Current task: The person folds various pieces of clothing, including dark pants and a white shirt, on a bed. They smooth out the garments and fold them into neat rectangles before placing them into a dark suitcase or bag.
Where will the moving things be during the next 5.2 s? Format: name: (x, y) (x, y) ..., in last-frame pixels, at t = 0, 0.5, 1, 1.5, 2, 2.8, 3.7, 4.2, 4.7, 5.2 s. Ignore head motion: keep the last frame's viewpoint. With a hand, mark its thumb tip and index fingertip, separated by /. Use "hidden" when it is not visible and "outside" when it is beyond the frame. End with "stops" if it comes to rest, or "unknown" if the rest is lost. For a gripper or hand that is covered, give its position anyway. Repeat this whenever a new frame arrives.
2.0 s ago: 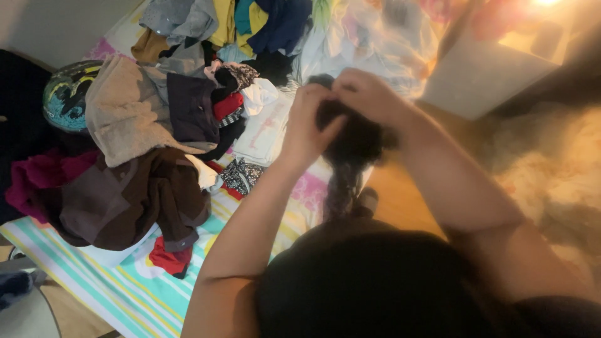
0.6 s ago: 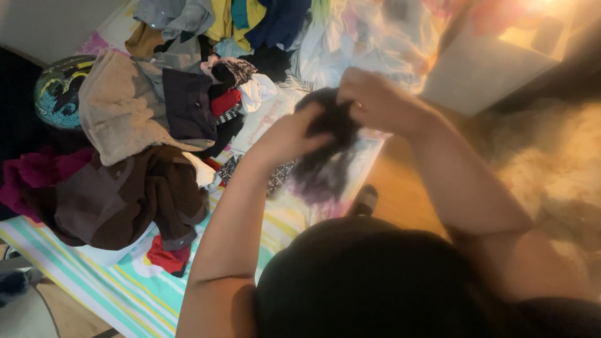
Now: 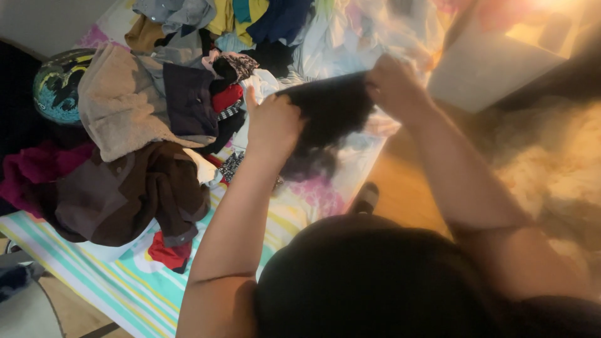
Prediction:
black garment: (327, 115) (322, 99) (329, 105) (341, 98) (337, 76) (314, 145) (305, 160) (321, 128) (388, 99) (528, 84)
left hand: (304, 121)/(292, 122) (273, 99)/(269, 92) (290, 102)/(283, 85) (303, 97)/(296, 84) (295, 93)/(291, 81) (284, 156)/(274, 152) (283, 172)/(286, 183) (295, 140)/(289, 135) (344, 99)/(350, 85) (486, 69)/(487, 60)
right hand: (367, 90)/(369, 85) (374, 78)/(373, 71) (374, 71)/(371, 68) (387, 78)/(386, 71) (380, 67)/(381, 53) (343, 121)/(340, 115) (340, 153)/(324, 144) (344, 114)/(330, 115) (436, 94)/(415, 84) (572, 107)/(574, 87)

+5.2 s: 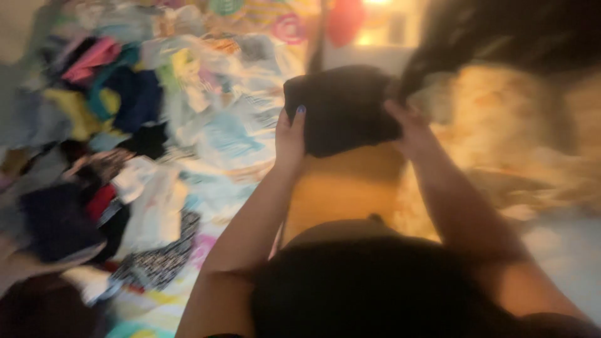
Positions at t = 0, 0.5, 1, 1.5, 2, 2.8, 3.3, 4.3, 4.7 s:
black garment: (342, 110) (458, 65) outside outside outside outside outside stops
left hand: (300, 109)/(302, 99) (406, 67)/(402, 58) outside outside outside outside outside outside outside
right hand: (382, 118)/(381, 98) (504, 68)/(489, 60) (509, 23)/(513, 4) outside outside outside outside outside outside

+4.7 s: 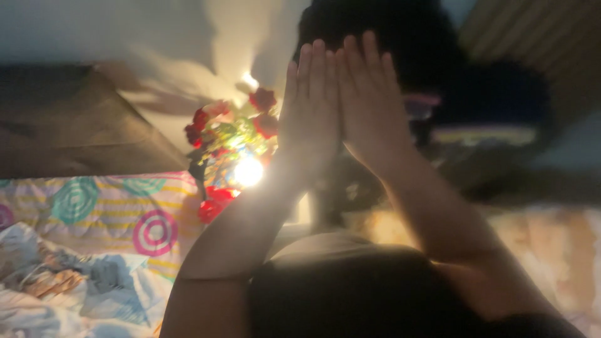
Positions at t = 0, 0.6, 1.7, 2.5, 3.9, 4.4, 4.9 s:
left hand: (330, 100)/(329, 51) (209, 227)/(204, 190) outside outside outside outside unknown
right hand: (335, 91)/(341, 47) (221, 234)/(210, 195) outside outside outside unknown

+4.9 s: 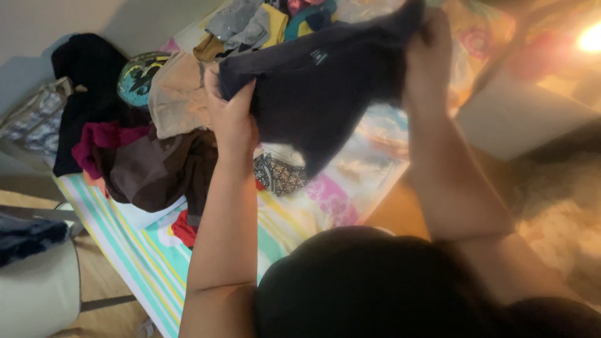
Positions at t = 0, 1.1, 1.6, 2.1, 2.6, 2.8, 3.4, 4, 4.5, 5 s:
navy blue garment: (321, 94) (349, 114) (329, 132) (356, 106) (347, 121) (323, 160) (361, 128) (350, 141) (350, 145) (386, 102)
left hand: (250, 79)/(233, 70) (282, 105)/(278, 86) (281, 118)/(281, 102) (335, 151)/(335, 123) (299, 108)/(303, 94) (324, 117)/(323, 99) (297, 126)/(299, 100) (335, 136)/(355, 103) (324, 123)/(338, 91) (329, 142)/(353, 108)
right hand: (407, 27)/(411, 23) (427, 65)/(430, 51) (353, 94)/(353, 79) (355, 81)/(357, 56) (399, 72)/(431, 34) (323, 131)/(333, 84) (415, 90)/(439, 60) (362, 118)/(372, 88) (356, 135)/(353, 121) (406, 89)/(399, 72)

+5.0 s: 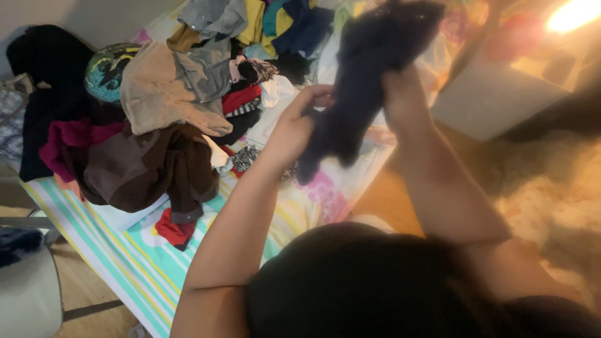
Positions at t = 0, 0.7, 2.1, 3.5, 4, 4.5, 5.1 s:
navy blue garment: (364, 84) (381, 91) (418, 6) (348, 77) (348, 66) (343, 81) (353, 68)
left hand: (309, 126)/(331, 90) (362, 97)/(366, 78) outside (381, 124)/(367, 108) (357, 84)/(353, 83) (372, 113)/(365, 98) (366, 110)/(364, 103)
right hand: (383, 70)/(376, 53) (411, 58)/(401, 41) outside (415, 101)/(411, 100) (404, 65)/(397, 60) (401, 83)/(397, 80) (383, 96)/(378, 94)

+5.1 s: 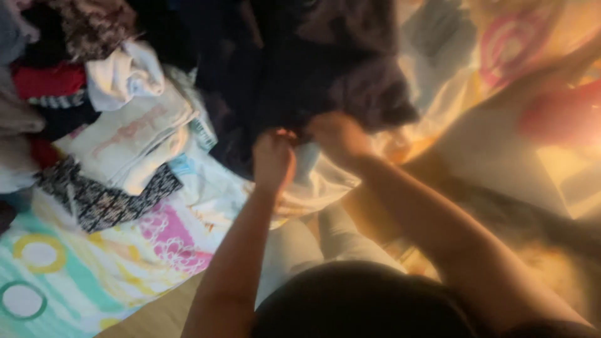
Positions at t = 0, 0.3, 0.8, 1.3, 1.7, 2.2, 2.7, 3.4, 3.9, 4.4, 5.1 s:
navy blue garment: (300, 66) (303, 69) (295, 67) (297, 63) (303, 64) (276, 86) (276, 90) (277, 85) (287, 90) (294, 94) (293, 93)
left hand: (289, 148)/(290, 138) (232, 137)/(226, 134) (201, 157)/(189, 140) (200, 124)/(196, 115) (218, 114)/(195, 98) (173, 144)/(142, 121) (290, 128)/(279, 114) (326, 137)/(327, 116) (324, 148)/(327, 138) (252, 125)/(248, 114) (205, 144)/(181, 133)
right hand: (323, 136)/(320, 126) (258, 141)/(253, 130) (220, 141)/(208, 127) (285, 116)/(289, 115) (265, 141)/(264, 134) (232, 177)/(226, 158) (352, 97)/(362, 81) (371, 130)/(368, 101) (388, 123)/(391, 101) (306, 121)/(308, 116) (231, 155)/(225, 139)

